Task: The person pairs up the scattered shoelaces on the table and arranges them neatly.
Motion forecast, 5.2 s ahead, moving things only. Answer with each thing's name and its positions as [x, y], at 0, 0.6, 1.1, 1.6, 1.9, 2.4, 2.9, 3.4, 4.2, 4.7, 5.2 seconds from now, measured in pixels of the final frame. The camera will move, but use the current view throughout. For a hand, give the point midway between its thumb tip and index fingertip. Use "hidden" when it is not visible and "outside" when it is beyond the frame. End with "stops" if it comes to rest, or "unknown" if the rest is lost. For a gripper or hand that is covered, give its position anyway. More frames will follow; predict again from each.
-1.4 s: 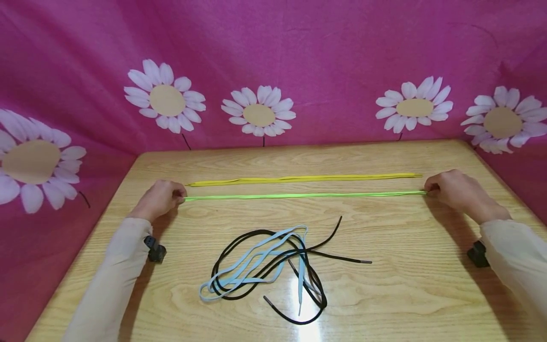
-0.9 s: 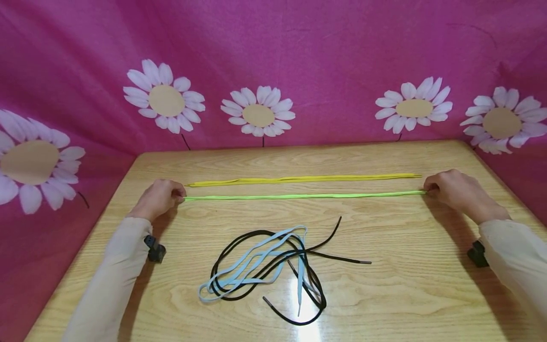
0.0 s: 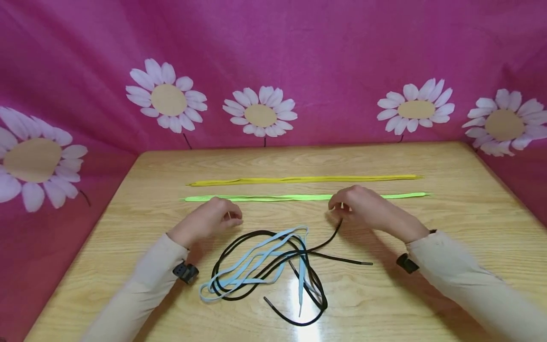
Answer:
light blue flat shoelace: [256, 250] [260, 253] [273, 261] [275, 240] [277, 241] [301, 217] [306, 207] [309, 205] [311, 211] stops
left hand: [246, 220] [277, 240] [294, 259] [281, 240] [276, 241] [245, 224] [215, 212] [205, 207] [194, 207] [194, 214] [195, 213]
right hand: [335, 210] [307, 234] [323, 249] [338, 224] [350, 217] [389, 210] [416, 203] [429, 202] [438, 208] [435, 205] [433, 208]

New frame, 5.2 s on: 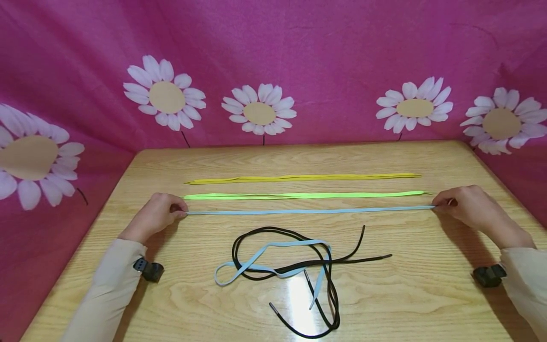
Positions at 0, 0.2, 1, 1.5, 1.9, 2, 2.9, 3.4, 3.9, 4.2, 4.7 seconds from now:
light blue flat shoelace: [244, 267] [244, 267] [244, 267] [244, 267] [244, 267] [244, 267] [254, 258] [246, 245] [242, 230] [250, 225] [276, 215]
left hand: [194, 212] [194, 213] [193, 214] [193, 214] [196, 210] [217, 214] [258, 255] [249, 244] [233, 231] [224, 229] [209, 222]
right hand: [431, 206] [431, 206] [430, 205] [431, 206] [431, 204] [396, 206] [325, 250] [339, 250] [359, 237] [372, 225] [401, 209]

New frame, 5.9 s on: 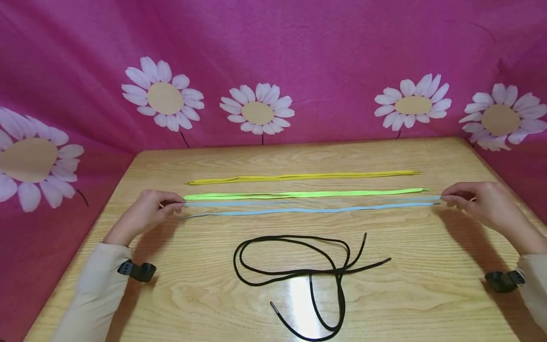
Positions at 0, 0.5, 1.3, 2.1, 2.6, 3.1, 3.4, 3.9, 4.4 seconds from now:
left hand: [192, 206] [191, 204] [194, 213] [191, 215] [190, 216] [189, 216] [190, 215] [195, 213] [239, 231]
right hand: [439, 196] [438, 200] [432, 202] [434, 206] [435, 206] [437, 206] [436, 207] [428, 203] [356, 229]

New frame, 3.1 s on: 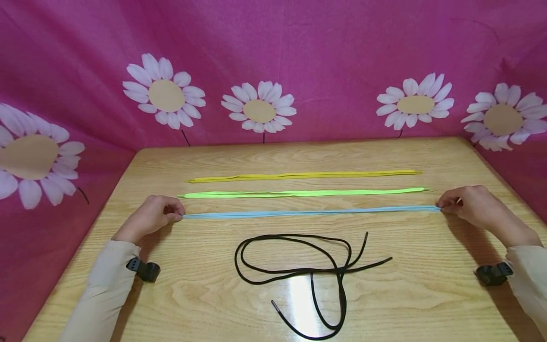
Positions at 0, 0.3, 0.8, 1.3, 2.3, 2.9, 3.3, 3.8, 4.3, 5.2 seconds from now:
black round shoelace: [243, 249] [243, 249] [243, 249] [243, 249] [247, 249] [265, 235] [267, 235] [269, 238] [279, 229] [301, 230]
black round shoelace: [253, 239] [253, 239] [253, 239] [253, 239] [241, 248] [231, 241] [237, 245] [217, 254] stops
left hand: [190, 214] [191, 214] [196, 211] [240, 230] [245, 246] [238, 240] [257, 240] [248, 239] [240, 229] [233, 230]
right hand: [438, 206] [437, 207] [429, 203] [358, 228] [367, 257] [389, 242] [378, 233] [383, 229] [400, 229] [427, 232]

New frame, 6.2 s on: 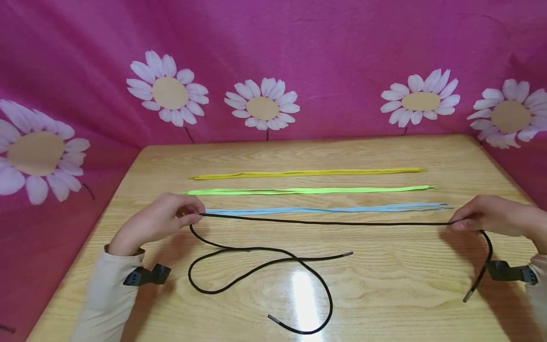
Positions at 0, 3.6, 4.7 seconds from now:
left hand: [209, 216] [155, 229] [155, 222]
right hand: [448, 226] [487, 220] [480, 212]

